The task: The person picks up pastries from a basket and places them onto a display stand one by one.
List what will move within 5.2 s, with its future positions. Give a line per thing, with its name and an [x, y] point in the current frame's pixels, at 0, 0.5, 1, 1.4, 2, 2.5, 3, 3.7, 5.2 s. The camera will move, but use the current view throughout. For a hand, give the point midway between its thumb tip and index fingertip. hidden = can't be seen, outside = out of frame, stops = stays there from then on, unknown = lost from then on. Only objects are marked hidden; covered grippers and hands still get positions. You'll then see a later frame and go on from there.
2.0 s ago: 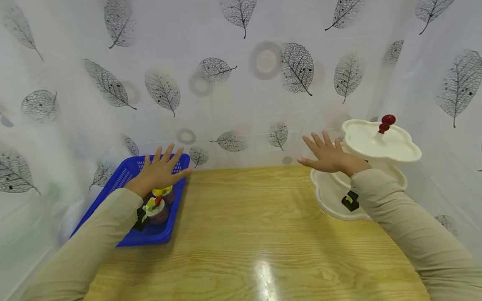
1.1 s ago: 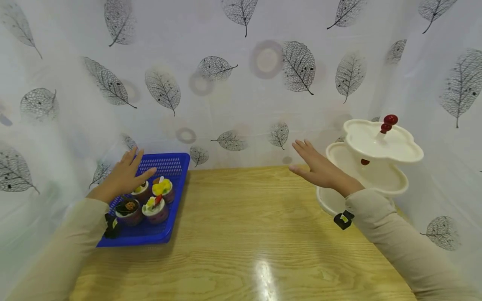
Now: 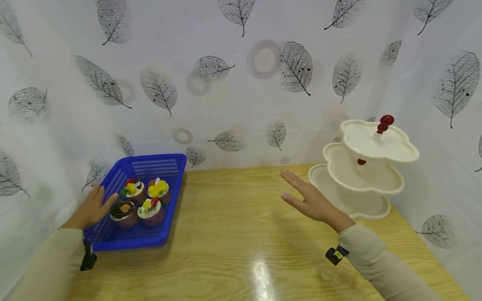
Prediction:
blue plastic basket: [138, 202] [138, 202] [138, 202] [140, 202] [163, 200] [196, 198] [227, 197] [260, 198] [287, 196]
left hand: [106, 190] [106, 198] [108, 200] [106, 199] [132, 197] [166, 196] [198, 202] [233, 203] [251, 190]

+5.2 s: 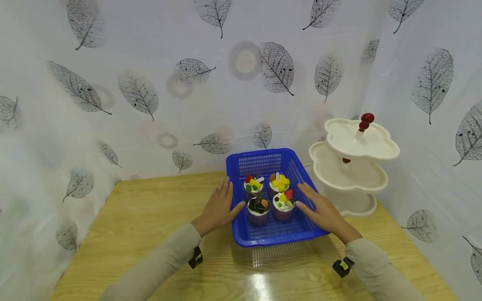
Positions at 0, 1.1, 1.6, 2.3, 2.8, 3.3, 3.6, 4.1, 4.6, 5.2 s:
strawberry and kiwi cream pastry cup: [283, 206] [283, 206] [283, 206] [280, 202] [285, 184] [311, 150] [328, 138] [356, 126] [354, 133] [352, 135]
right hand: [298, 194] [291, 190] [285, 197] [284, 201] [288, 183] [313, 148] [331, 134] [361, 123] [358, 131] [356, 134]

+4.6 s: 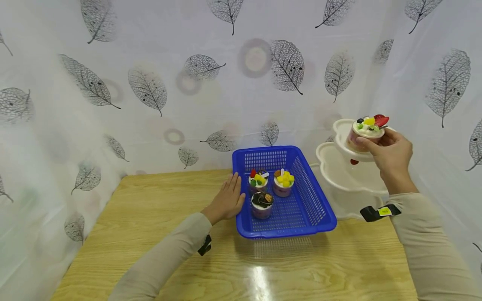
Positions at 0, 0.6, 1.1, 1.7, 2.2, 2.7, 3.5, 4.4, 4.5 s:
right hand: [369, 132] [366, 135] [365, 135] [375, 131] [363, 137] [294, 177] [267, 200] [264, 207] [264, 208]

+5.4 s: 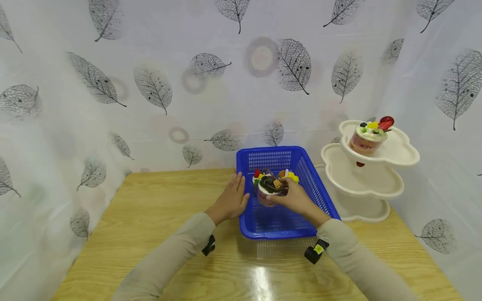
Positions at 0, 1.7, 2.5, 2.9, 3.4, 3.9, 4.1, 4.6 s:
chocolate-topped pastry cup: [272, 191] [419, 136] [405, 141] stops
right hand: [274, 188] [422, 133] [407, 139] [404, 142] [405, 144] [407, 144] [421, 140] [407, 115]

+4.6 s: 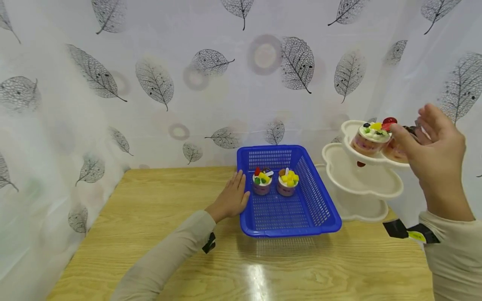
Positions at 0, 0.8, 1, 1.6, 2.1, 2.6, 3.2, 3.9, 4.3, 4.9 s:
yellow mango pastry cup: [288, 182] [288, 182] [288, 182] [288, 182] [287, 182] [287, 178] [296, 168] [326, 171] [346, 174] [374, 176]
right hand: [411, 116] [295, 147] [290, 160] [289, 179] [289, 183] [288, 179] [297, 164] [329, 170] [349, 174] [377, 174]

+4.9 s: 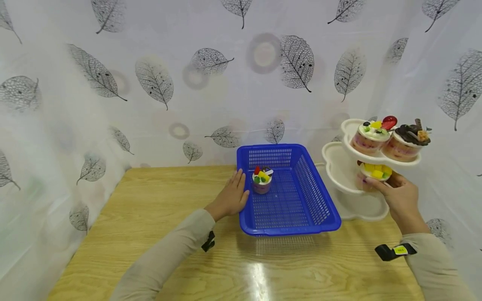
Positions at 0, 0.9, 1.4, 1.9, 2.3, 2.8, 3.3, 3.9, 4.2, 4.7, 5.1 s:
yellow mango pastry cup: [374, 175] [389, 178] stops
cherry and mint fruit pastry cup: [261, 181] [261, 181] [261, 181] [261, 181] [261, 181] [261, 181] [261, 181] [261, 180] [262, 181] [261, 179] [265, 168]
right hand: [376, 173] [390, 175] [390, 176] [391, 176] [393, 183] [329, 169] [281, 159] [265, 178] [263, 182] [263, 179] [266, 169]

